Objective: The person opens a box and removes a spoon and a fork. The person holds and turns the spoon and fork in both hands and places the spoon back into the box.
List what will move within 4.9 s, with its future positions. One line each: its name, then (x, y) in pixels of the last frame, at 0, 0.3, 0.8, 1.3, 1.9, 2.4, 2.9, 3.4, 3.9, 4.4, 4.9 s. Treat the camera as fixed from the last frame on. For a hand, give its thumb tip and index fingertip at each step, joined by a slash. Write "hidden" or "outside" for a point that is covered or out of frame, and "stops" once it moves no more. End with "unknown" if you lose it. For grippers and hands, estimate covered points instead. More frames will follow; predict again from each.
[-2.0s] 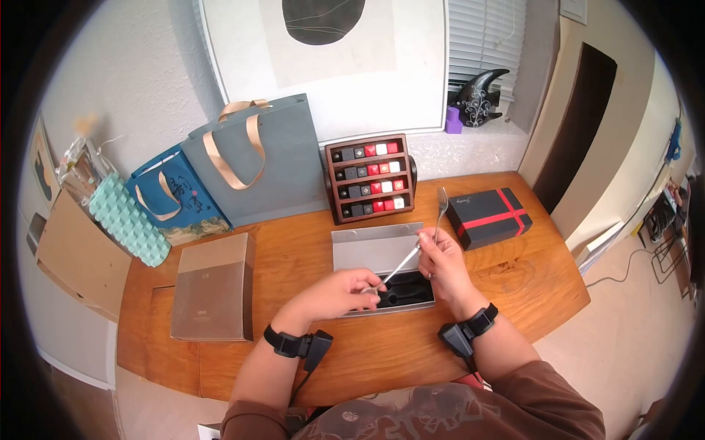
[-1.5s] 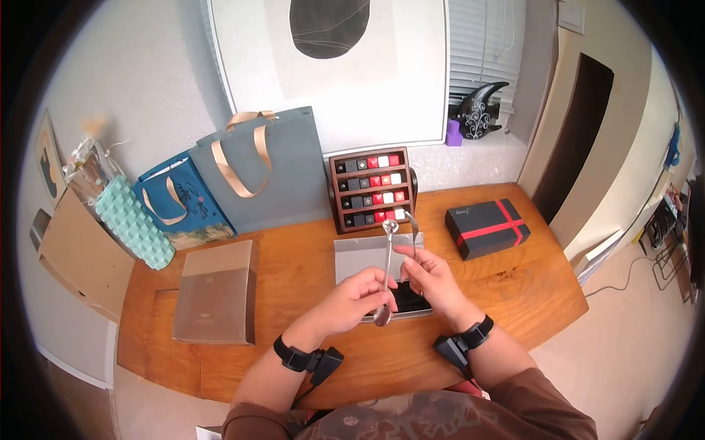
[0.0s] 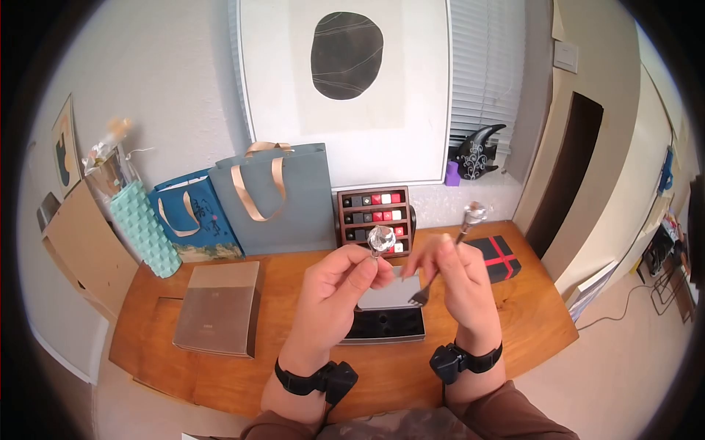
silver spoon with crystal end: (373, 256) (368, 262) (372, 267) (360, 260) (375, 281) (394, 268) (417, 249) (420, 257) (383, 257) (404, 267) (427, 240)
silver fork with crystal end: (448, 256) (400, 247) (406, 269) (406, 276) (397, 274) (411, 270) (428, 253) (434, 252) (418, 241) (416, 253) (437, 241)
left hand: (372, 263)/(386, 262) (372, 258)/(378, 260) (377, 260)/(375, 240) (377, 258)/(378, 248) (383, 263)/(399, 243) (379, 276)/(387, 232) (420, 293)/(429, 288) (427, 305)/(430, 320) (423, 290)/(429, 301) (425, 306)/(433, 311) (412, 300)/(407, 278)
right hand: (448, 238)/(429, 276) (394, 252)/(381, 268) (397, 250)/(384, 247) (390, 261)/(385, 250) (384, 269)/(379, 279) (395, 248)/(384, 260) (434, 219)/(412, 206) (441, 220)/(413, 203) (399, 250)/(381, 246) (393, 261)/(373, 261) (428, 220)/(403, 216)

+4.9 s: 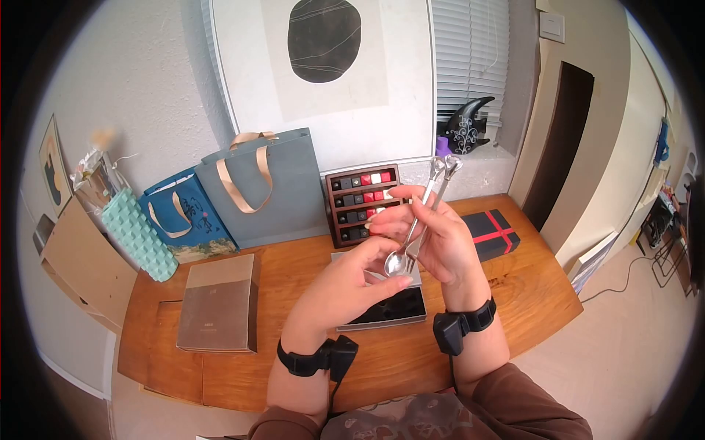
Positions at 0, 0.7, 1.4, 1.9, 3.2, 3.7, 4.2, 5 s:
silver spoon with crystal end: (419, 217) (413, 216) (407, 233) (402, 235) (398, 233) (401, 229) (379, 214) (388, 214)
silver fork with crystal end: (430, 217) (426, 217) (418, 230) (419, 228) (410, 239) (411, 239) (392, 218) (399, 216)
left hand: (408, 281)/(401, 258) (398, 256)/(387, 240) (394, 256)/(399, 274) (400, 257)/(395, 255) (404, 272)/(402, 265) (407, 276)/(407, 263) (393, 252)/(392, 235) (396, 254)/(392, 244)
right hand: (418, 196)/(391, 194) (421, 194)/(401, 180) (412, 195)/(382, 195) (413, 195)/(385, 198) (405, 209)/(360, 228) (410, 205)/(366, 223) (388, 217)/(378, 211) (388, 221)/(388, 224)

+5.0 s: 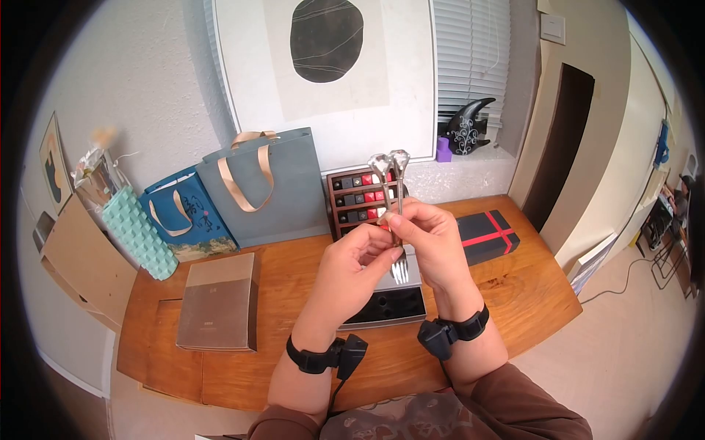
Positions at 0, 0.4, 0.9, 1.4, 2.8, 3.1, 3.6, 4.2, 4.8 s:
silver spoon with crystal end: (389, 213) (401, 205) (397, 206) (396, 215) (385, 219) (382, 221) (381, 223) (381, 223) (385, 227)
silver fork with crystal end: (400, 216) (412, 206) (410, 209) (412, 210) (400, 216) (395, 217) (394, 218) (394, 219) (398, 222)
left hand: (397, 253)/(393, 243) (399, 254)/(397, 245) (399, 256)/(398, 254) (401, 257)/(402, 254) (400, 258)/(400, 256) (401, 259)/(402, 258) (404, 260)/(403, 261) stops
right hand: (389, 220)/(389, 223) (406, 206)/(400, 206) (404, 206)/(394, 205) (404, 206)/(393, 199) (391, 213)/(384, 213) (388, 217)/(378, 217) stops

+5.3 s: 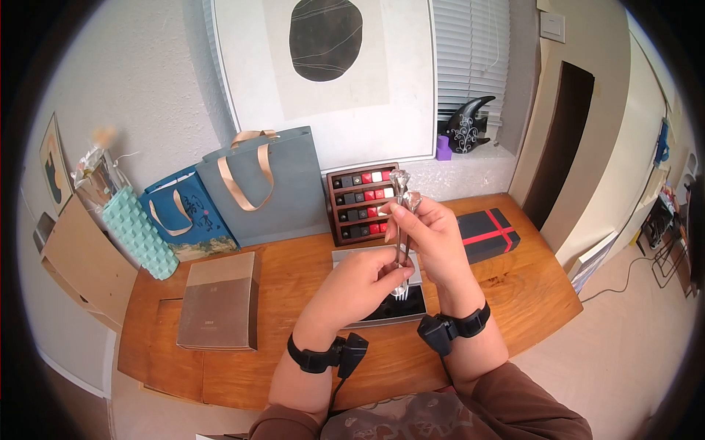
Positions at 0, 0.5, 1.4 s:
silver spoon with crystal end: (398, 231) (415, 218) (380, 297)
silver fork with crystal end: (407, 246) (425, 232) (429, 259)
left hand: (408, 274)/(406, 273) (397, 263)/(400, 249) (350, 296)/(350, 296)
right hand: (394, 208)/(383, 210) (431, 185)/(415, 182) (424, 261)/(427, 259)

